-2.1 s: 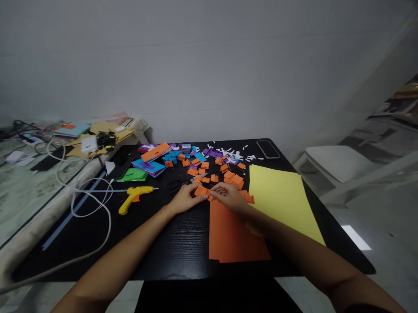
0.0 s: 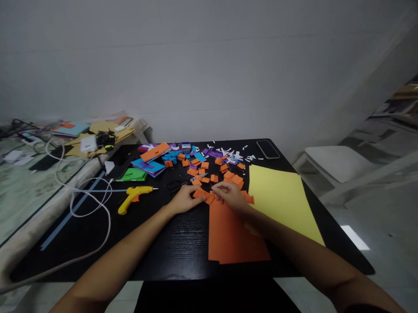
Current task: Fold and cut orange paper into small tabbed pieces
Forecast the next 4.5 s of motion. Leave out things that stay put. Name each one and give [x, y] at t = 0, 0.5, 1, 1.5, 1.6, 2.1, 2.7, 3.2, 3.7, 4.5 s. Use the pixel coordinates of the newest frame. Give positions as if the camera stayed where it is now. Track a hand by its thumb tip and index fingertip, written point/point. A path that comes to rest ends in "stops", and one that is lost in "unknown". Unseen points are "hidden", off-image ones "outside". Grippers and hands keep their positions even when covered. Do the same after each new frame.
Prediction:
small folded orange paper pieces: [204, 195] [203, 193] [206, 194] [206, 194] [207, 194] [209, 195] [208, 195] [216, 187] [236, 175] [238, 176]
left hand: [206, 197]/[205, 197] [208, 196]/[204, 196] [208, 200]/[209, 189] [209, 200]/[208, 189] [209, 200]/[209, 189] [210, 202]/[211, 190] [210, 199]/[209, 191] [209, 197]/[209, 184] [207, 197]/[209, 191] [207, 198]/[209, 193]
right hand: [212, 188]/[213, 191] [207, 194]/[209, 192] [210, 191]/[212, 190] [209, 196]/[213, 190] [209, 196]/[213, 190] [209, 196]/[214, 190] [210, 201]/[211, 198] [219, 189]/[219, 187] [234, 175]/[235, 173] [235, 173]/[237, 170]

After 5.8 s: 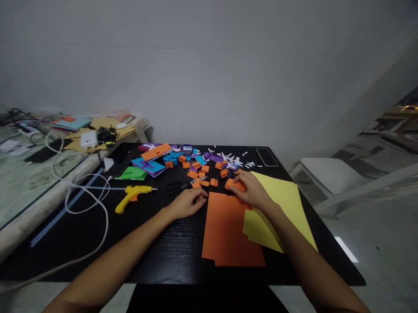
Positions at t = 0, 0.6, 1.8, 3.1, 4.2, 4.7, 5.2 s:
long orange paper strip: [210, 226] [210, 226] [208, 228] [208, 233] [216, 240] [201, 237] [193, 227]
left hand: [204, 200]/[207, 198] [171, 201]/[164, 210] [204, 198]/[206, 195] [205, 194]/[205, 200] [212, 209]/[215, 208] [212, 210]/[214, 210] [212, 216]/[210, 211]
right hand: [232, 185]/[234, 184] [245, 179]/[239, 180] [211, 210]/[212, 203] [208, 202]/[212, 205] [208, 204]/[211, 204] [208, 202]/[211, 204] [213, 196]/[210, 200]

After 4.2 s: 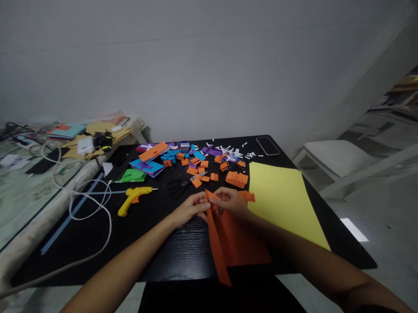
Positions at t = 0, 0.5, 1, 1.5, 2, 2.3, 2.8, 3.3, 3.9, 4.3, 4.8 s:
long orange paper strip: [216, 237] [200, 235] [192, 225] [192, 228] [188, 227] [187, 228] [187, 230] [185, 234] stops
left hand: [212, 205]/[216, 203] [212, 206]/[216, 205] [214, 212]/[212, 207] [213, 202]/[211, 206] [213, 200]/[208, 206] stops
right hand: [209, 199]/[212, 199] [209, 198]/[212, 199] [213, 191]/[211, 195] [210, 197]/[209, 193] [211, 197]/[208, 192] [210, 198]/[210, 195] [210, 199]/[209, 195] [209, 200]/[211, 198] stops

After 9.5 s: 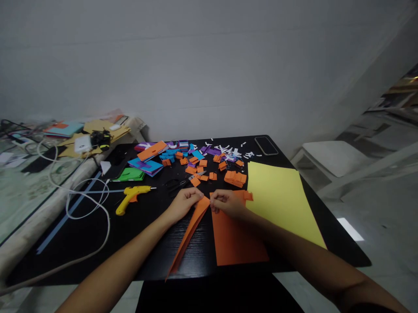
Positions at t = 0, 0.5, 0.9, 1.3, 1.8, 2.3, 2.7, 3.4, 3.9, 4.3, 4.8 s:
long orange paper strip: [188, 234] [188, 229] [188, 230] [190, 231] [197, 194] [196, 203] [195, 214] [204, 185] [205, 216] [211, 235] [212, 236]
left hand: [206, 194]/[202, 202] [208, 196]/[206, 203] [209, 196]/[203, 204] [211, 199]/[204, 207] [199, 193]/[193, 197] [202, 197]/[201, 198] [209, 202]/[204, 206] [197, 192]/[191, 197] [199, 191]/[194, 199] [214, 207]/[203, 216] [212, 202]/[203, 212]
right hand: [209, 202]/[211, 204] [209, 199]/[212, 201] [209, 199]/[213, 201] [206, 199]/[210, 202] [220, 179]/[222, 184] [218, 181]/[220, 186] [214, 187]/[218, 191] [223, 176]/[226, 183] [207, 206]/[207, 200] [207, 200]/[208, 193] [208, 199]/[208, 193]

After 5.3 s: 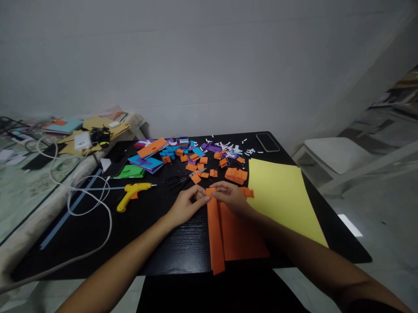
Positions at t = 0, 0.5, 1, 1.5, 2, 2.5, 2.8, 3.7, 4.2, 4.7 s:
long orange paper strip: [215, 230] [225, 227] [227, 228] [228, 228] [229, 228] [229, 229] [229, 229] [227, 228] stops
right hand: [210, 194]/[210, 189] [209, 194]/[209, 188] [208, 195]/[208, 189] [208, 196]/[208, 190] [208, 197]/[208, 191] [207, 197]/[208, 192] [207, 197]/[208, 191] [207, 197]/[208, 191] [206, 199]/[207, 192] [207, 194]/[205, 200]

